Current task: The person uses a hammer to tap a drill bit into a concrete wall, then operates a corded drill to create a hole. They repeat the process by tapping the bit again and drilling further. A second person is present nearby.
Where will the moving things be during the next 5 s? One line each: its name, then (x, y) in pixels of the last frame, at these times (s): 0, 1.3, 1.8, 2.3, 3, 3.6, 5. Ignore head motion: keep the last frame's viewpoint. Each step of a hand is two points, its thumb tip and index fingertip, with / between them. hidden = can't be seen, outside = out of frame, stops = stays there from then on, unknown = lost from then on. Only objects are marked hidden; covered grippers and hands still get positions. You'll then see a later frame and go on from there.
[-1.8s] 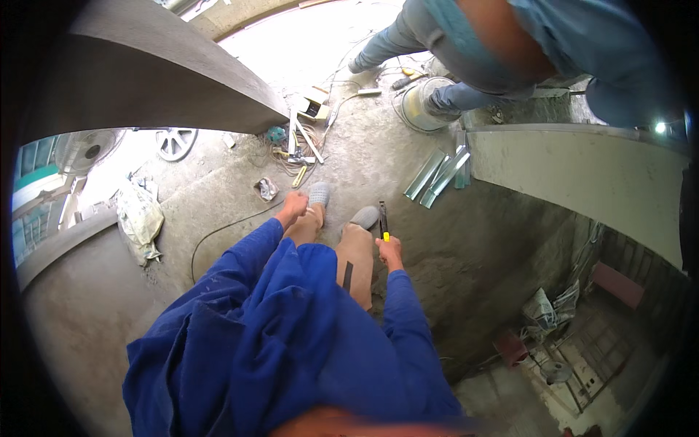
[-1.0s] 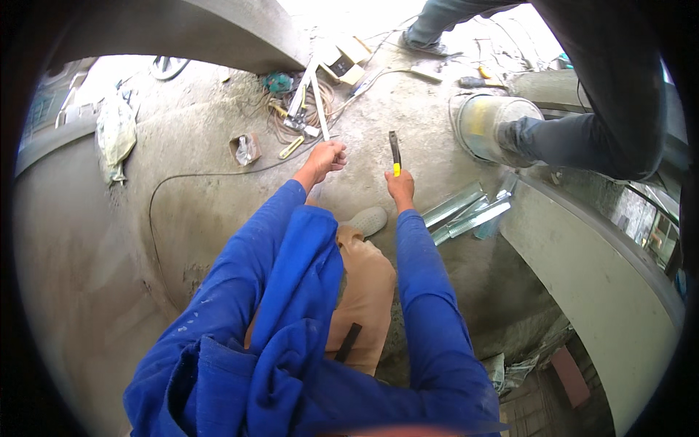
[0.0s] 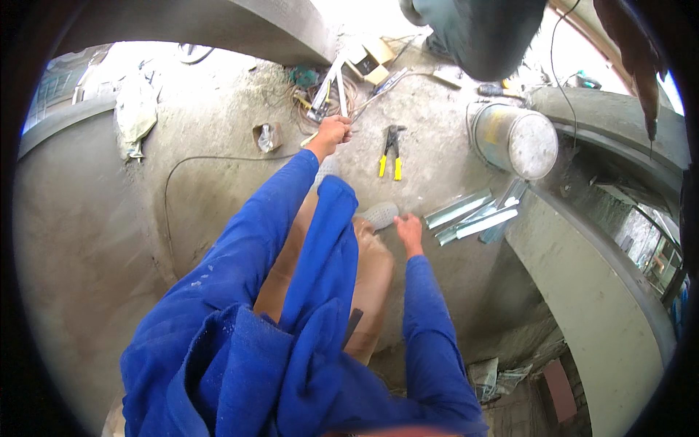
claw hammer: (500, 91) (500, 91) (500, 91) (500, 91) (537, 96) (572, 169) (483, 326)
orange corded drill: hidden hidden hidden hidden outside (540, 1) (449, 269)
left hand: (351, 127)/(353, 122) (357, 154)/(360, 142) (463, 112)/(461, 101) (484, 102)/(486, 85) (515, 103)/(510, 87) unknown
right hand: (393, 217)/(404, 215) (417, 181)/(425, 180) (508, 161)/(517, 164) (519, 150)/(532, 156) (528, 116)/(521, 121) (561, 162)/(555, 166) (454, 344)/(483, 301)

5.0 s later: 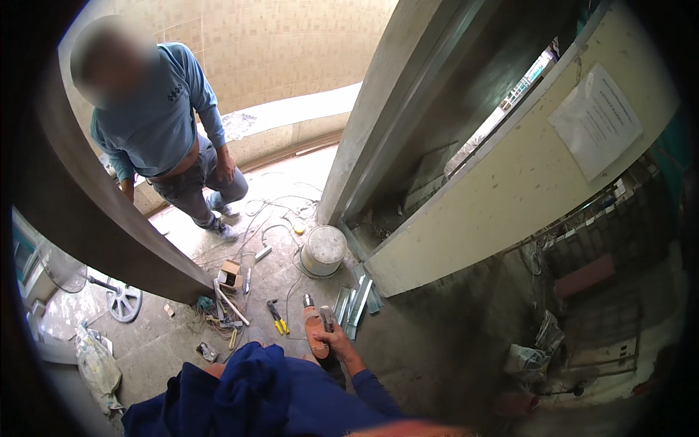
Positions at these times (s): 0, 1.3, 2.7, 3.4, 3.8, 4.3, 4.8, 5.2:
claw hammer: (329, 322) (329, 319) (332, 301) (331, 324) (326, 338) (335, 339) (353, 325) (339, 300)
orange corded drill: (315, 328) (321, 326) (284, 315) (283, 311) (293, 306) (300, 311) (284, 308) (290, 312)
short drill bit: hidden hidden (253, 261) (255, 252) (265, 249) (279, 258) (283, 265) (299, 277)
left hand: (235, 359)/(233, 361) (260, 358)/(258, 355) (270, 287)/(281, 291) (275, 289)/(284, 288) (284, 286)/(293, 286) (304, 308)/(304, 296) (301, 318)/(288, 305) (305, 325)/(293, 313)
right hand: (314, 333)/(317, 315) (316, 331)/(314, 315) (312, 311)/(311, 309) (312, 329)/(308, 319) (317, 345)/(315, 324) (322, 345)/(322, 330) (335, 325)/(345, 321) (328, 313)/(335, 305)

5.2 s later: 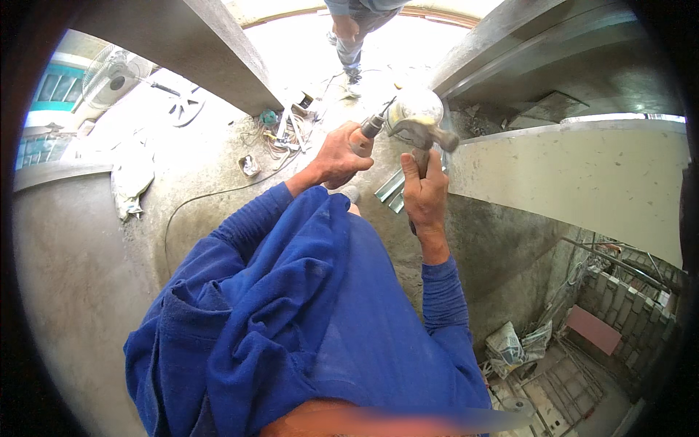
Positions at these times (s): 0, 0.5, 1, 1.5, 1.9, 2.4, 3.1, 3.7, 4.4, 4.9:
claw hammer: (422, 151) (444, 154) (469, 167) (402, 177) (373, 193) (343, 161) (327, 128) (296, 134) (335, 135) (333, 171)
orange corded drill: (355, 147) (355, 147) (357, 150) (349, 155) (325, 166) (281, 138) (259, 128) (259, 132) (272, 126) (263, 149)
short drill bit: (389, 105) (386, 108) (380, 107) (373, 107) (320, 90) (292, 75) (280, 79) (269, 72) (296, 79) (263, 77)
left hand: (369, 160)/(361, 142) (366, 161)/(362, 139) (368, 165)/(364, 147) (360, 169)/(355, 150) (339, 154)/(338, 149) (300, 138)/(296, 122) (276, 136)/(270, 118) (277, 129)/(270, 115) (284, 136)/(279, 115) (269, 121)/(280, 123)
right hand: (407, 151)/(417, 149) (430, 157)/(436, 153) (427, 176)/(433, 173) (382, 185)/(388, 186) (353, 198)/(352, 185) (321, 158)/(331, 152) (283, 138)/(284, 135) (292, 137)/(303, 131) (300, 129)/(307, 115) (312, 165)/(314, 162)

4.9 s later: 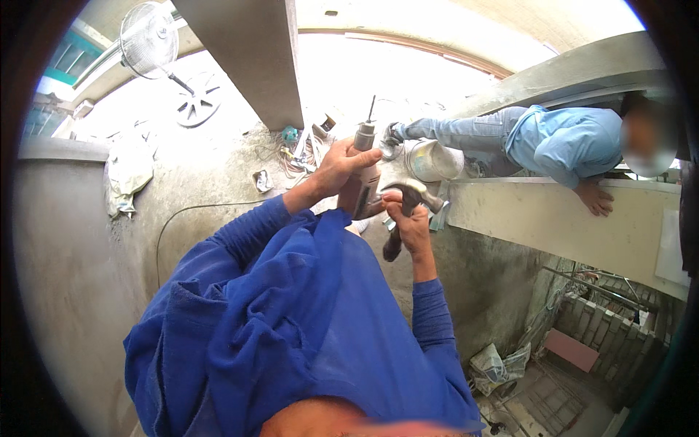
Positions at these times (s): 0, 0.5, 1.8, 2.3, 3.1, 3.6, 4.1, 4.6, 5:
claw hammer: (406, 208) (396, 225) (408, 211) (383, 214) (394, 211) stops
orange corded drill: (359, 180) (352, 194) (365, 203) (360, 208) (371, 211) stops
short drill bit: (371, 108) (358, 124) (356, 129) (354, 143) (319, 132) hidden hidden hidden hidden
left hand: (378, 156)/(375, 157) (376, 154)/(370, 168) (379, 149)/(373, 168) (371, 158)/(370, 177) (319, 136)/(326, 139) (277, 202)/(280, 205) (271, 241)/(270, 243) (285, 222)/(283, 217) (278, 219)/(279, 219)
right hand: (388, 199)/(386, 196) (375, 222)/(370, 218) (386, 213)/(389, 196) (355, 237)/(369, 208) (370, 235)/(379, 209) stops

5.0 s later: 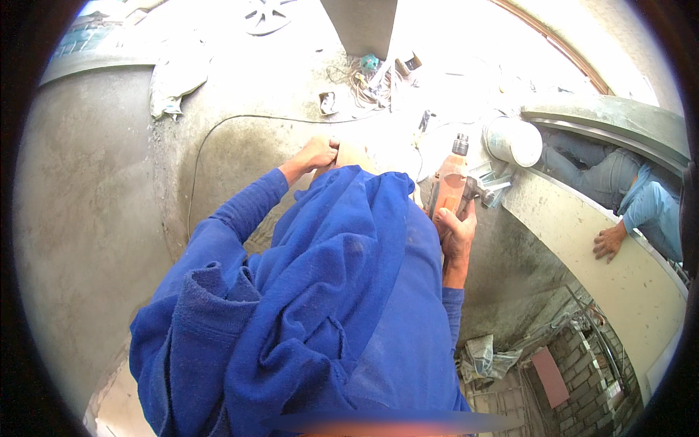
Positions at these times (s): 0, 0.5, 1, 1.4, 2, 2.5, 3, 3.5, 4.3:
claw hammer: (472, 194) (471, 194) (473, 200) (473, 200) (474, 194) (483, 198) (499, 212) (500, 212) (494, 221)
orange corded drill: (449, 186) (448, 184) (449, 190) (449, 190) (451, 186) (474, 167) (509, 178) (512, 200) (525, 198)
long thin drill bit: hidden hidden (463, 101) (464, 102) (469, 109) (506, 100) (564, 91) (566, 130) (578, 129)
left hand: (343, 153)/(343, 152) (433, 95)/(436, 78) (468, 101)/(473, 106) (471, 101)/(475, 105) (475, 126)/(480, 133) (517, 142)/(507, 146) (534, 161)/(521, 154) (531, 201)/(521, 185) (554, 190)/(546, 185)
right hand: (444, 210)/(456, 185) (442, 214)/(459, 181) (440, 219)/(461, 191) (441, 218)/(461, 189) (441, 210)/(462, 185) (487, 182)/(487, 176) (491, 194)/(505, 181) (491, 190)/(496, 184) (480, 213)/(500, 200)

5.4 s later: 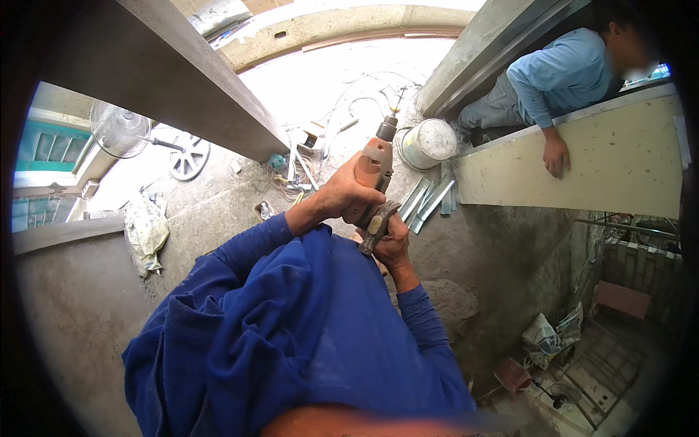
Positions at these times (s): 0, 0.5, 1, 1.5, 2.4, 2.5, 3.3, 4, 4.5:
claw hammer: (377, 227) (470, 197) (463, 175) (457, 180) (440, 190) (421, 198) (455, 161) (448, 177) (462, 174)
orange corded drill: (370, 169) (373, 155) (389, 174) (388, 181) (381, 160) (383, 152) (393, 170) (382, 174) (388, 180)
long thin drill bit: (399, 102) (419, 111) (425, 138) (430, 164) (407, 99) (403, 77) hidden hidden hidden
left hand: (385, 198)/(384, 160) (370, 183)/(373, 143) (377, 196)/(390, 160) (377, 199)/(389, 165) (389, 180)/(395, 147) (391, 171)/(401, 148) (382, 193)/(392, 154) (376, 196)/(382, 159) (375, 204)/(385, 165)
right hand: (359, 230)/(373, 209) (468, 187)/(453, 182) (446, 188)/(450, 190) (442, 193)/(446, 191) (415, 192)/(417, 196) (401, 198)/(400, 198) (452, 176)/(451, 178) (447, 189)/(442, 196) (440, 186)/(440, 193)

